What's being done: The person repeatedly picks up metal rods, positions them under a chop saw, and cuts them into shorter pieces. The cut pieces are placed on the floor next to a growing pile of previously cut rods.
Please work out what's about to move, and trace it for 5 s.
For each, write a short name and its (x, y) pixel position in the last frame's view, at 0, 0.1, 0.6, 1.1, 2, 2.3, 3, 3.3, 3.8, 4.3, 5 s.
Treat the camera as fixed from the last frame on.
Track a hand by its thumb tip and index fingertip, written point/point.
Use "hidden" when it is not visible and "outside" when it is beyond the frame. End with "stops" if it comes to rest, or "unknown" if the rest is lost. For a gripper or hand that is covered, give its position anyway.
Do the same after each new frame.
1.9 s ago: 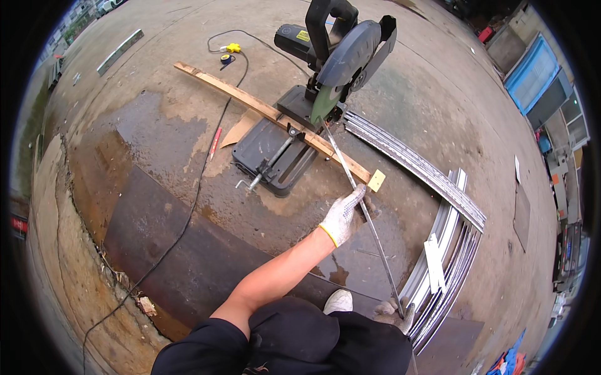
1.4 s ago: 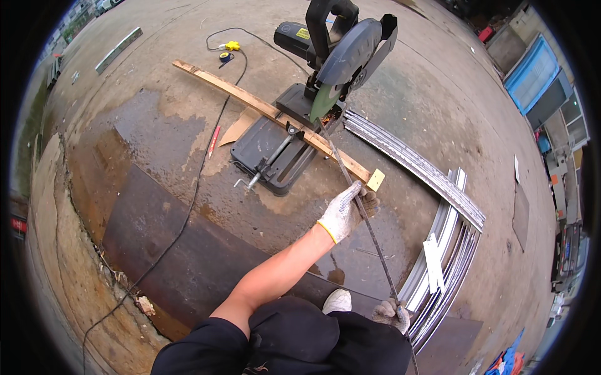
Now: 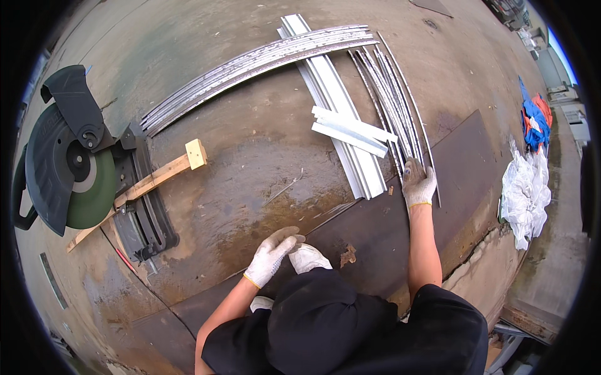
thin metal rod: hidden hidden (269, 71) (266, 91) (222, 215) (223, 207) (225, 209) (227, 204) (221, 214) stops
left hand: (292, 239)/(296, 230) (293, 236)/(297, 228) (290, 230)/(293, 223) (297, 224)/(301, 218) (196, 214)/(204, 209) (197, 211)/(204, 203) (198, 213)/(205, 208) (199, 211)/(206, 206) (198, 213)/(207, 212) (193, 215)/(197, 212) (210, 212)/(210, 208)
right hand: (429, 167)/(415, 158) (412, 124)/(404, 126) (296, 62)/(296, 59) (302, 87)/(309, 81) (347, 258)/(348, 257) (350, 256)/(352, 248) (355, 252)/(355, 246) (355, 252)/(356, 244) (344, 262)/(349, 253) (346, 264)/(348, 257) (341, 265)/(344, 261)

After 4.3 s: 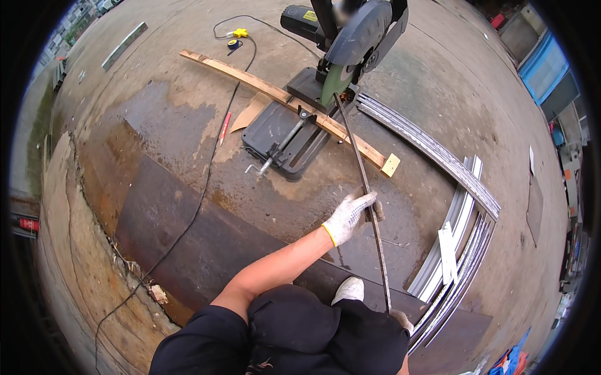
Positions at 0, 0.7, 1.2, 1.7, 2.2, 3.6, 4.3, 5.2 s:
thin metal rod: (372, 211) (369, 213) (370, 211) (365, 210) (377, 210) (385, 212) (471, 305) (397, 221)
left hand: (373, 194)/(374, 195) (377, 205)/(367, 200) (371, 192)/(374, 194) (366, 187)/(372, 191) (369, 184)/(374, 189) (384, 196)/(386, 197) (421, 313)/(423, 313) (399, 183)/(392, 184)
right hand: (386, 316)/(390, 314) (384, 314)/(385, 314) (384, 318)/(388, 315) (381, 319)/(386, 316) (388, 312)/(392, 307) (405, 309)/(411, 303) (525, 307)/(518, 299) (431, 315)/(420, 298)

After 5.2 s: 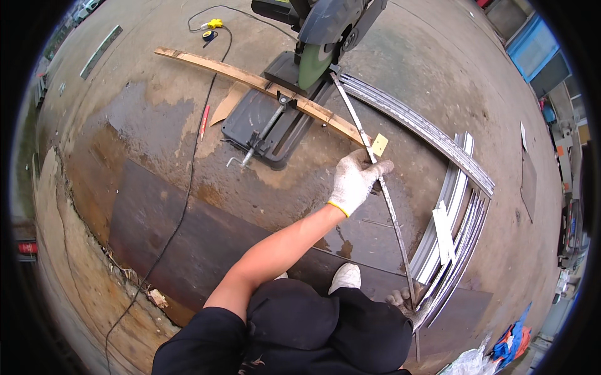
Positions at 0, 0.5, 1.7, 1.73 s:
thin metal rod: (390, 204) (377, 200) stops
left hand: (389, 165)/(382, 166) (371, 150)/(363, 152) (351, 143)/(356, 146) (351, 143)/(356, 147)
right hand: (431, 299)/(418, 282) (416, 292)/(405, 281) (415, 291)/(409, 288) (415, 291)/(409, 288)

